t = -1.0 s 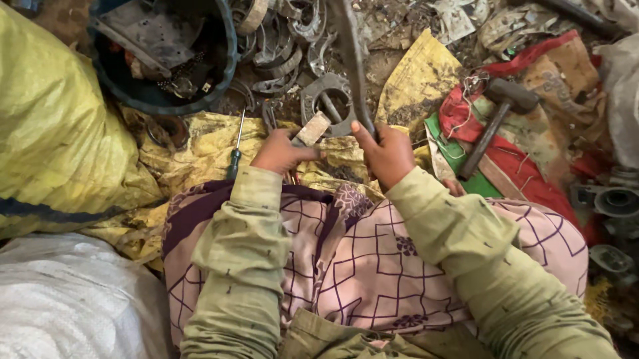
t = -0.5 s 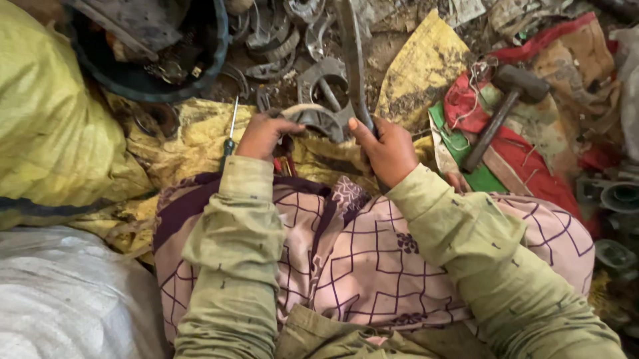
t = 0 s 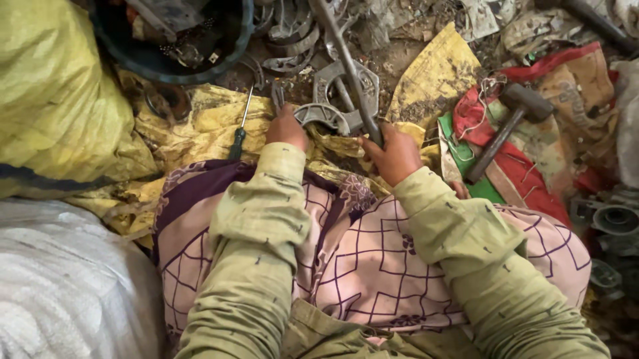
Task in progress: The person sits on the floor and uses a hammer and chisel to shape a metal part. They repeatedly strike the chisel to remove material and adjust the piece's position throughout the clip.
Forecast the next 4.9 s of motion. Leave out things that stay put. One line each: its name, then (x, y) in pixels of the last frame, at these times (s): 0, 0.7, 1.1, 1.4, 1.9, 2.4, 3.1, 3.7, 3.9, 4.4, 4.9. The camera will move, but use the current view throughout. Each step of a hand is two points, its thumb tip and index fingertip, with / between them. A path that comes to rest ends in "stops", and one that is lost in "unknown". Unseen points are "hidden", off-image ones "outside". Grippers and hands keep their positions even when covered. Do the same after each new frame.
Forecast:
long flat metal blade: (347, 66) (333, 91) (335, 83) (344, 64) (335, 75) (341, 66) (393, 34) (338, 87) (373, 37) (362, 30) (363, 34)
curved metal brake shoe: (321, 115) (322, 102) (327, 103) (328, 106) (328, 102) (332, 101) (330, 105) (329, 106) (328, 106) (325, 105) (319, 105)
left hand: (293, 121)/(289, 106) (311, 112)/(295, 94) (337, 149)/(301, 81) (329, 138)/(312, 67) (340, 121)/(294, 71) (350, 136)/(299, 73) (345, 144)/(301, 82) (345, 146)/(300, 81) (342, 143)/(299, 79) (338, 141)/(295, 79) (330, 142)/(288, 77)
right hand: (360, 141)/(374, 144) (360, 142)/(378, 151) (354, 140)/(371, 155) (360, 133)/(373, 152) (354, 135)/(371, 153) (357, 132)/(371, 150) (388, 119)/(386, 137) (358, 132)/(376, 148) (380, 120)/(382, 141) (377, 121)/(381, 139) (370, 121)/(368, 139)

